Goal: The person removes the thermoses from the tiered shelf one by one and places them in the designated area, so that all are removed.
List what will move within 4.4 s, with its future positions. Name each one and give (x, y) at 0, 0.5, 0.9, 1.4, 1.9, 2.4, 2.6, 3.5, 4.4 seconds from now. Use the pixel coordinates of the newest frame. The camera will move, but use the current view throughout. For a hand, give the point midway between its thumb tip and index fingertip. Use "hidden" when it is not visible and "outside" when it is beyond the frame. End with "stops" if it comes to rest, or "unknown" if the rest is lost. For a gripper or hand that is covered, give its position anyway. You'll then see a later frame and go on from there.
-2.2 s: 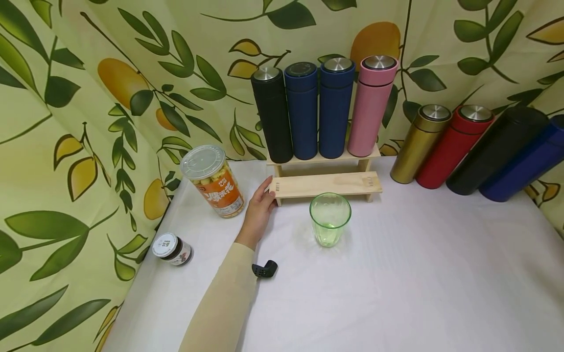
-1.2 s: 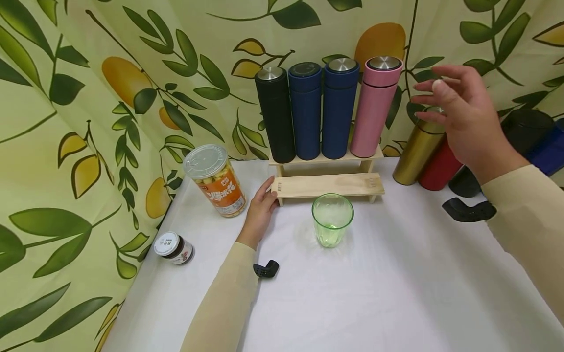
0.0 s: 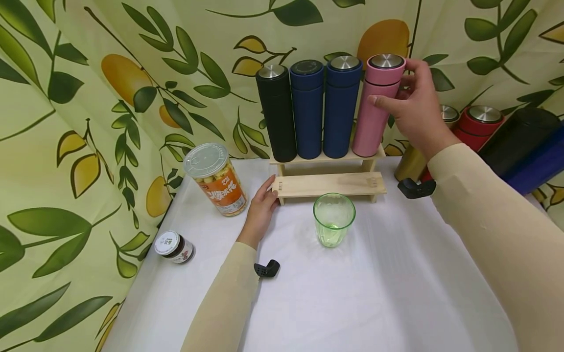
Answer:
pink thermos: (375, 107) (384, 108) (390, 114) (403, 126) (421, 147) (436, 158) (438, 161) (432, 167) (439, 156)
right hand: (391, 74) (401, 79) (407, 86) (422, 101) (439, 123) (459, 134) (462, 136) (454, 146) (485, 118)

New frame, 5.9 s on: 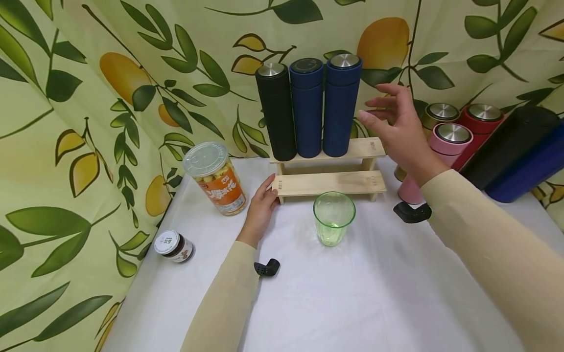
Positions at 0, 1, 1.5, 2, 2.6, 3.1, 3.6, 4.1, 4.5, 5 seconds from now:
navy thermos with silver lid: (340, 106) (340, 105) (343, 107) (350, 115) (373, 133) (403, 154) (440, 173) (476, 171) (482, 169) (478, 165)
right hand: (374, 96) (349, 69) (351, 76) (358, 84) (388, 101) (424, 126) (467, 147) (519, 143) (525, 140) (517, 138)

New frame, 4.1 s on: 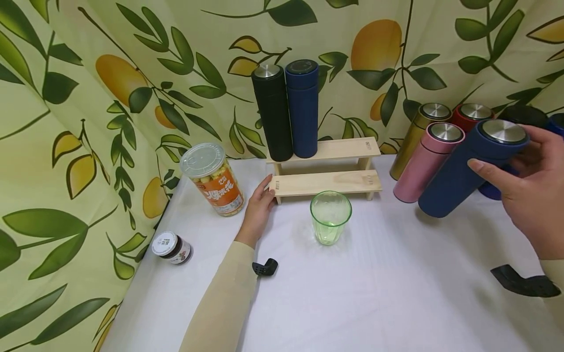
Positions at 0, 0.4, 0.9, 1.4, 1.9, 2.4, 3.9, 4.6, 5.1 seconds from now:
navy thermos with silver lid: (467, 169) (471, 167) (468, 163) (461, 166) (463, 166) (467, 153) stops
right hand: (508, 143) (514, 139) (507, 137) (495, 144) (502, 141) (533, 118) (399, 98) (333, 82) (316, 76)

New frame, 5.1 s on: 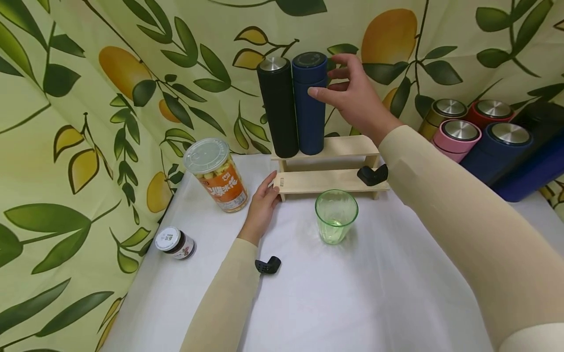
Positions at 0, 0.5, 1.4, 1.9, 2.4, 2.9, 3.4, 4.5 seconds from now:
navy thermos with dark lid: (310, 104) (310, 103) (332, 112) (364, 125) (396, 148) (429, 173) (471, 184) (537, 185)
right hand: (325, 70) (312, 75) (336, 86) (373, 95) (409, 123) (448, 150) (502, 160) outside

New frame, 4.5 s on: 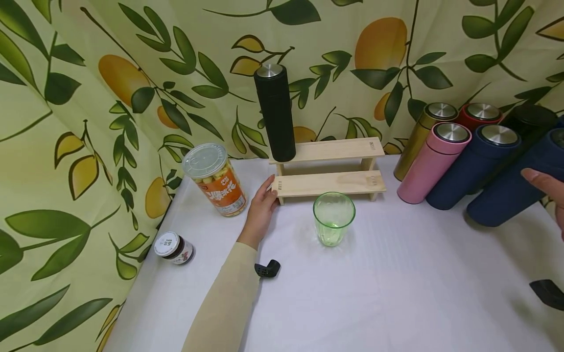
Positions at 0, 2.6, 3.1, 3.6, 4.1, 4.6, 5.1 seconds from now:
navy thermos with dark lid: (523, 183) (515, 163) stops

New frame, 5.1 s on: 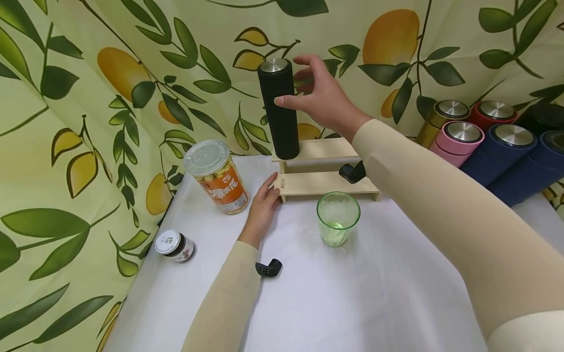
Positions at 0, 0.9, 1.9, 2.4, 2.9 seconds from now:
black thermos with silver lid: (281, 110) (287, 110) (351, 121) (385, 141) (432, 167)
right hand: (288, 76) (285, 80) (361, 90) (403, 112) (460, 141)

